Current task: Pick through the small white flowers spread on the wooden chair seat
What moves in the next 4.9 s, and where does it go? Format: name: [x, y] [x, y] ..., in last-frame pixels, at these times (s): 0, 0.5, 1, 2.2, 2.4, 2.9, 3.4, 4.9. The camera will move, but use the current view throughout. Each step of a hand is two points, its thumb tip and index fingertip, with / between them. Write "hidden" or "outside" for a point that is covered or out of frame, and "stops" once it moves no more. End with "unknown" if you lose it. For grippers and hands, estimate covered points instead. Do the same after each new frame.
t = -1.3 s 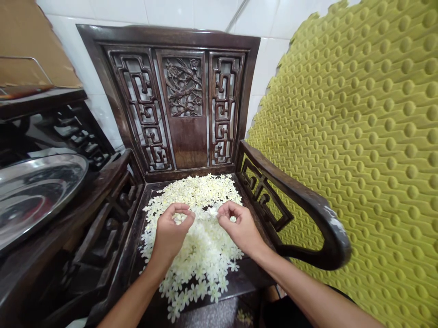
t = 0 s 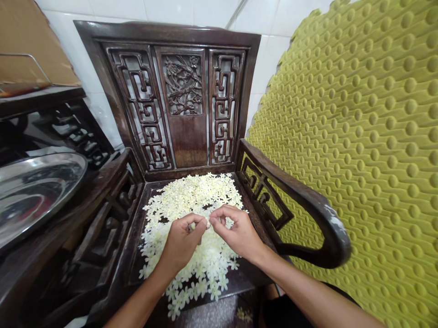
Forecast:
small white flower: [208, 223] [208, 223] [208, 224] [209, 226] [208, 225] [205, 221] [208, 222] [209, 214]
left hand: [207, 220]/[207, 232] [206, 219]/[206, 232] [207, 220]/[207, 233] [209, 219]/[208, 231] [206, 219]/[205, 229] [201, 218]/[202, 228] [206, 220]/[206, 228] [206, 217]/[201, 206]

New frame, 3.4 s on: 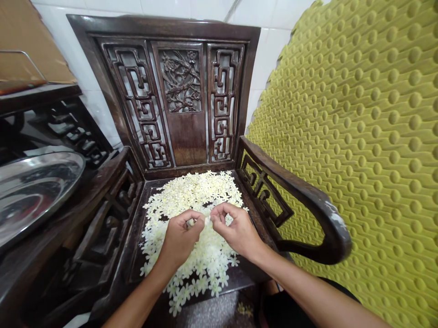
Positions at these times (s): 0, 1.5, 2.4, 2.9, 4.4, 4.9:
left hand: [205, 218]/[206, 225] [205, 215]/[201, 203] [206, 215]/[204, 208] [203, 214]/[205, 214] [207, 218]/[198, 211] [200, 213]/[191, 210]
right hand: [215, 217]/[212, 220] [212, 215]/[211, 217] [214, 217]/[210, 217] [211, 222]/[205, 215] [210, 219]/[205, 221] [221, 214]/[219, 217]

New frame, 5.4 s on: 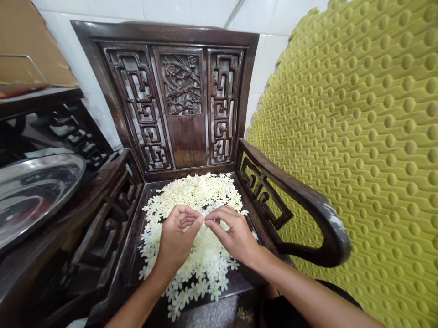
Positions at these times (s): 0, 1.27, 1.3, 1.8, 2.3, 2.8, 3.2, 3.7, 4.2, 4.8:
left hand: [203, 217]/[194, 215] [208, 221]/[195, 221] [208, 221]/[195, 221] [205, 219]/[191, 220] [203, 217]/[188, 217] [207, 220]/[191, 220] [197, 213]/[180, 214] [206, 220]/[190, 219] stops
right hand: [208, 222]/[206, 224] [213, 221]/[211, 224] [213, 221]/[211, 224] [217, 217]/[214, 220] [209, 220]/[206, 218] [212, 220]/[211, 224] [221, 214]/[219, 217] [212, 220]/[210, 224] stops

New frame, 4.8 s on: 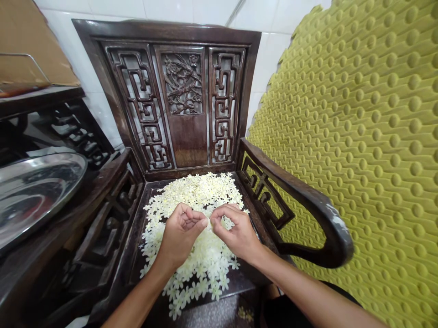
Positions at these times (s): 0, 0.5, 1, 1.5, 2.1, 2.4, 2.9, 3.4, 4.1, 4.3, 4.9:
small white flower: [208, 221] [210, 221] [209, 220] [208, 221] [209, 220] [209, 222] [210, 224] [209, 224] [206, 222] [200, 217] [208, 218]
left hand: [207, 220]/[191, 219] [209, 220]/[192, 220] [208, 220]/[194, 218] [208, 216]/[197, 213] [205, 214]/[210, 216] [208, 218]/[210, 220] [210, 220]/[210, 224] [211, 221]/[210, 225] [205, 216]/[205, 219] [201, 212]/[201, 206] [208, 219]/[208, 209]
right hand: [214, 219]/[213, 223] [214, 220]/[214, 225] [214, 219]/[213, 223] [214, 216]/[212, 220] [216, 217]/[214, 220] [215, 218]/[212, 222] [214, 220]/[213, 224] [213, 221]/[212, 225] [211, 218]/[209, 216] [220, 212]/[216, 210] [214, 214]/[212, 218]

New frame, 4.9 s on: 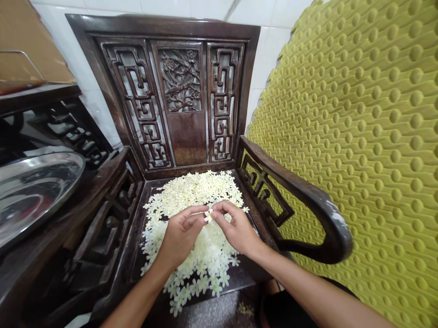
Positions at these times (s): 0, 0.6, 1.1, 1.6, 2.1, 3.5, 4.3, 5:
left hand: [208, 217]/[208, 207] [213, 223]/[214, 216] [209, 219]/[212, 218] [206, 221]/[212, 217] [205, 222]/[215, 216] [207, 217]/[206, 216] [207, 220]/[211, 221] [207, 222]/[212, 221]

